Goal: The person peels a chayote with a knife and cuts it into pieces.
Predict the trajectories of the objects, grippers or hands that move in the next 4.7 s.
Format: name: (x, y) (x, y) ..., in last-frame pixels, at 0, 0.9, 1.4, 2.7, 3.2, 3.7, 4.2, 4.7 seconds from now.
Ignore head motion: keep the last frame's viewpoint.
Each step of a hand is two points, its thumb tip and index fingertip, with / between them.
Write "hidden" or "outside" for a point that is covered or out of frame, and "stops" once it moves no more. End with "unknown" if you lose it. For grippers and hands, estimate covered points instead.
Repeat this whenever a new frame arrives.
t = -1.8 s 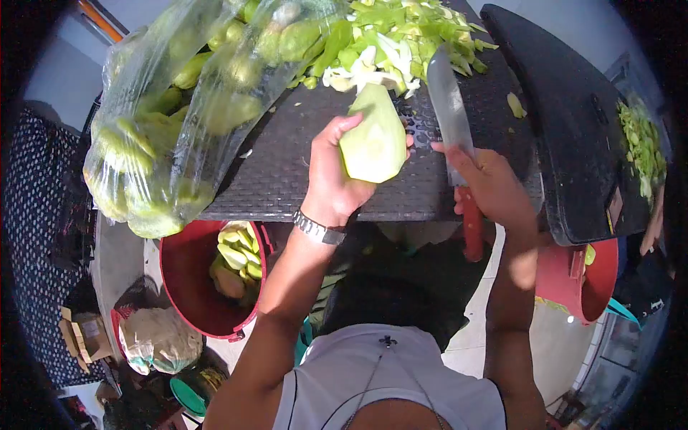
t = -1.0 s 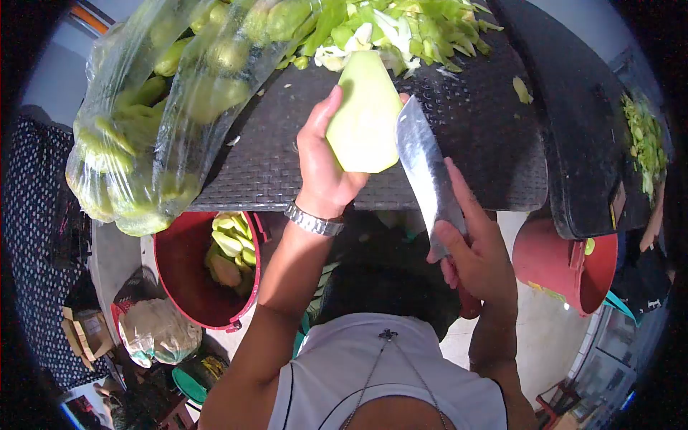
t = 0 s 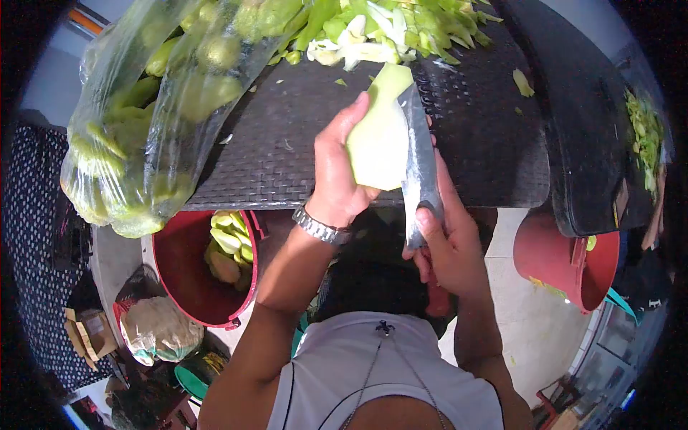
large knife with red handle: (421, 181) (406, 186) (404, 183) (368, 189) (373, 150) (369, 77) (341, 138) (370, 104)
peeled chayote half: (382, 129) (373, 123) (377, 123) (327, 114) (354, 121) (321, 90) (321, 95) (328, 88)
left hand: (361, 91)/(414, 100) (351, 93)/(395, 92) (345, 95)/(395, 93) (266, 105)/(317, 71) (324, 114)/(353, 80) (274, 61)/(321, 56) (265, 76)/(316, 60) (329, 80)/(335, 66)
right hand: (424, 210)/(438, 153) (410, 204)/(420, 160) (403, 199)/(410, 158) (400, 248)/(393, 203) (401, 203)/(400, 156) (404, 127)/(396, 132) (382, 192)/(371, 149) (401, 141)/(380, 136)

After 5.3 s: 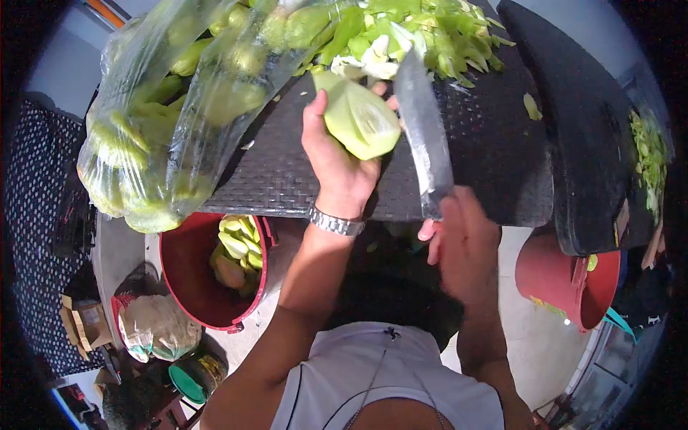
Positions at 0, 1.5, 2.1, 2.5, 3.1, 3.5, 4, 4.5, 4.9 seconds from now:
large knife with red handle: (428, 145) (416, 188) (475, 100) (486, 69) (485, 112) (492, 115) (494, 116) (529, 73) (424, 122)
peeled chayote half: (358, 115) (387, 131) (373, 133) (244, 262) (218, 244) stops
whole green chayote: (234, 100) (234, 100) (234, 100) (234, 100) (234, 100) (234, 100) (235, 91) (286, 8) (427, 113)
left hand: (318, 92)/(357, 75) (371, 98)/(414, 103) (334, 102)/(388, 96) (235, 286)/(269, 239) (183, 116)/(183, 91) (212, 79)/(217, 76) (242, 109)/(242, 75) outside (434, 158)/(428, 104)
right hand: (442, 205)/(433, 199) (429, 204)/(413, 222) (484, 112)/(471, 126) (495, 100)/(502, 98) (484, 132)/(483, 142) (489, 132)/(488, 144) (491, 131)/(490, 143) (504, 106)/(500, 107) (456, 179)/(490, 170)

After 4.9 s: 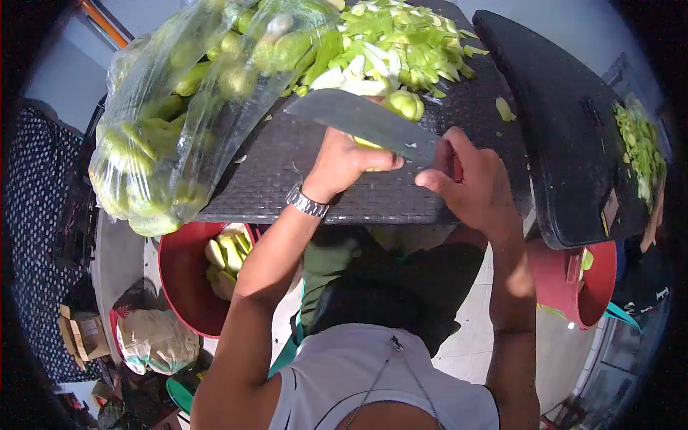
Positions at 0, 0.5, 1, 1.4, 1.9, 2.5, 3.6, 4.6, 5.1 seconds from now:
large knife with red handle: (385, 127) (414, 91) (410, 78) (404, 88) (355, 165) (365, 123) (346, 180) (429, 63) (438, 85)
whole green chayote: (387, 118) (371, 137) (331, 134) (347, 118) (377, 144) (355, 136) (367, 138) (349, 125) (322, 109)
left hand: (398, 159)/(391, 112) (387, 174)/(380, 113) (309, 104)/(347, 105) (374, 131)/(347, 93) (387, 144)/(374, 116) (379, 177)/(360, 113) (391, 184)/(364, 105) (358, 136)/(364, 120) (321, 124)/(350, 92)
right hand: (415, 173)/(452, 165) (439, 119)/(464, 126) (436, 117)/(448, 141) (431, 141)/(453, 151) (394, 191)/(424, 168) (403, 158)/(433, 144) (394, 199)/(428, 168) (454, 93)/(461, 118) (456, 114)/(462, 141)

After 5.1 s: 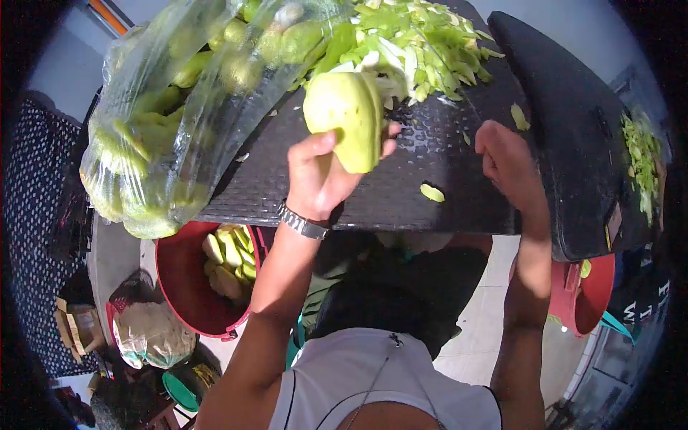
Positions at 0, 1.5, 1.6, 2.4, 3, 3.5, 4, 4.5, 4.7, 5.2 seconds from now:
large knife with red handle: (462, 91) (424, 97) (368, 158) (360, 163) (407, 103) (362, 158) (433, 84) (431, 82) (429, 88) (409, 92)
whole green chayote: (345, 116) (396, 148) (391, 136) (386, 143) (381, 146) (388, 146) (376, 145) (373, 147) (365, 136) (379, 148)
left hand: (338, 130)/(369, 93) (415, 184)/(371, 122) (410, 171)/(380, 116) (419, 187)/(374, 117) (400, 169)/(392, 127) (421, 169)/(389, 125) (409, 180)/(370, 115) (401, 178)/(377, 112) (310, 108)/(355, 97) (337, 116)/(379, 112)
right hand: (480, 125)/(482, 153) (449, 144)/(475, 140) (419, 188)/(452, 170) (409, 192)/(437, 172) (430, 160)/(444, 149) (403, 185)/(434, 163) (454, 126)/(470, 143) (450, 112)/(456, 125) (456, 111)/(453, 142) (411, 141)/(435, 144)

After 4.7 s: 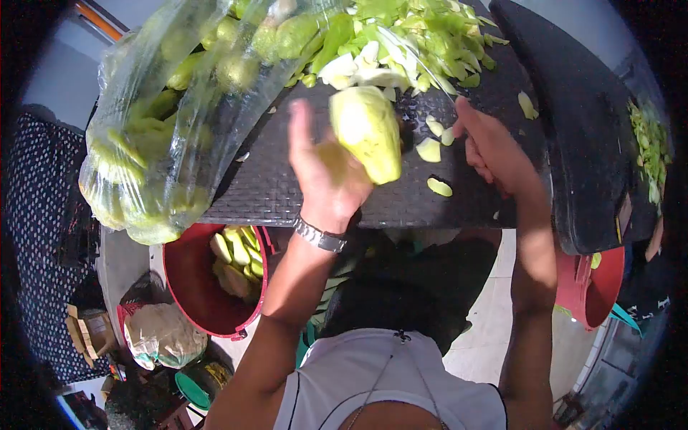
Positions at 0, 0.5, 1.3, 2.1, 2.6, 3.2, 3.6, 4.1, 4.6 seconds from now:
large knife with red handle: (432, 77) (410, 83) (347, 182) (354, 186) (349, 148) (356, 155) (385, 118) (410, 77) (346, 163)
whole green chayote: (365, 131) (381, 143) (382, 142) (386, 151) (385, 159) (390, 141) (393, 165) (384, 145) (383, 138)
left hand: (305, 105)/(353, 90) (335, 111)/(380, 104) (344, 108)/(398, 119) (358, 125)/(401, 126) (349, 132)/(400, 133) (357, 116)/(391, 111) (364, 131)/(402, 135) (356, 115)/(396, 118) (343, 121)/(384, 114)
right hand: (461, 100)/(459, 134) (414, 134)/(441, 136) (391, 230)/(423, 128) (408, 218)/(412, 134) (415, 192)/(408, 125) (414, 195)/(428, 119) (423, 174)/(440, 109) (438, 131)/(448, 90) (403, 199)/(414, 119)

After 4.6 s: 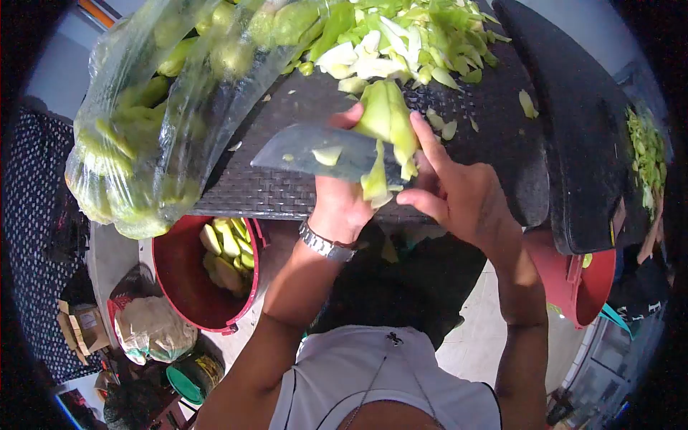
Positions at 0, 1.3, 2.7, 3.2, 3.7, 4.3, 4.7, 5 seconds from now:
large knife with red handle: (346, 156) (354, 136) (347, 145) (353, 136) (370, 133) (426, 97) (410, 96) (334, 174)
whole green chayote: (385, 131) (384, 125) (386, 134) (384, 143) (381, 147) (372, 150) (371, 135) (380, 136)
left hand: (344, 111)/(387, 106) (347, 105)/(374, 101) (354, 113)/(374, 106) (349, 126)/(374, 115) (352, 122)/(377, 112) (344, 119)/(385, 116) (333, 105)/(375, 100) (344, 117)/(393, 111)
right hand: (404, 195)/(420, 113) (403, 188)/(430, 159) (400, 196)/(429, 164) (419, 182)/(440, 157) (421, 187)/(441, 164) (451, 134)/(462, 116) (426, 161)/(436, 143) (395, 209)/(417, 169)

